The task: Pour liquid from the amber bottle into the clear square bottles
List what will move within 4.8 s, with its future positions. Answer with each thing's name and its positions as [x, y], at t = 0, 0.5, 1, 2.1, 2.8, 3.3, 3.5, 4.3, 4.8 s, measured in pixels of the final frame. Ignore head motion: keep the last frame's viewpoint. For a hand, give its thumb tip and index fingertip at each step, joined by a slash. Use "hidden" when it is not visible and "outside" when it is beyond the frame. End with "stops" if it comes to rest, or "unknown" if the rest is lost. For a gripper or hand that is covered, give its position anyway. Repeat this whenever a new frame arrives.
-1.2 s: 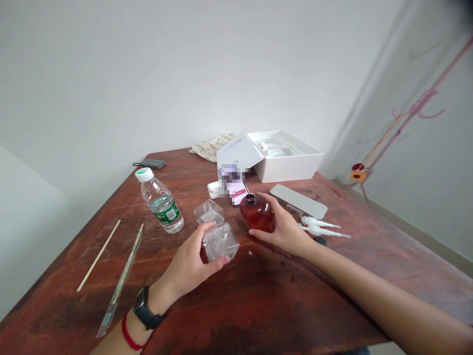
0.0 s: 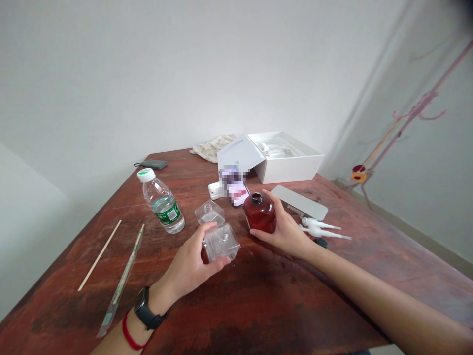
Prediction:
amber bottle: [260, 213] [261, 213] [261, 214] [261, 213] [261, 213] [260, 213] [263, 209] [272, 198] [272, 202]
clear square bottle: [222, 244] [221, 244] [221, 244] [221, 244] [220, 245] [216, 240] [222, 239] [243, 218] [243, 221]
left hand: [226, 258]/[217, 227] [227, 258]/[217, 227] [226, 259]/[217, 227] [226, 259]/[216, 226] [224, 261]/[216, 225] [220, 250]/[209, 220] [226, 251]/[214, 222] [250, 222]/[240, 208] [250, 232]/[237, 211]
right hand: [252, 231]/[261, 192] [252, 229]/[261, 191] [252, 228]/[260, 193] [252, 228]/[259, 194] [252, 228]/[259, 194] [251, 227]/[260, 194] [253, 224]/[262, 192] [261, 206]/[276, 183] [260, 209]/[280, 184]

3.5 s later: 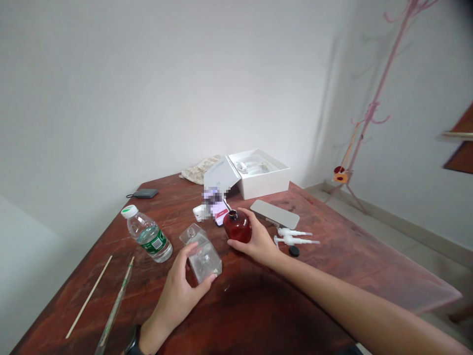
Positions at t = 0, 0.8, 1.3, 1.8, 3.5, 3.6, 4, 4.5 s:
amber bottle: [237, 227] [245, 214] [247, 218] [248, 223] stops
clear square bottle: [205, 260] [224, 237] [224, 240] stops
left hand: [207, 272]/[196, 245] [230, 240]/[220, 228] [229, 250]/[217, 231] [214, 328]/[205, 270] unknown
right hand: [229, 242]/[236, 211] [237, 224]/[249, 201] [238, 226]/[252, 201] [248, 234]/[260, 201] [232, 340]/[201, 292] [227, 334]/[195, 301] [225, 303]/[202, 283] [220, 291]/[202, 282]

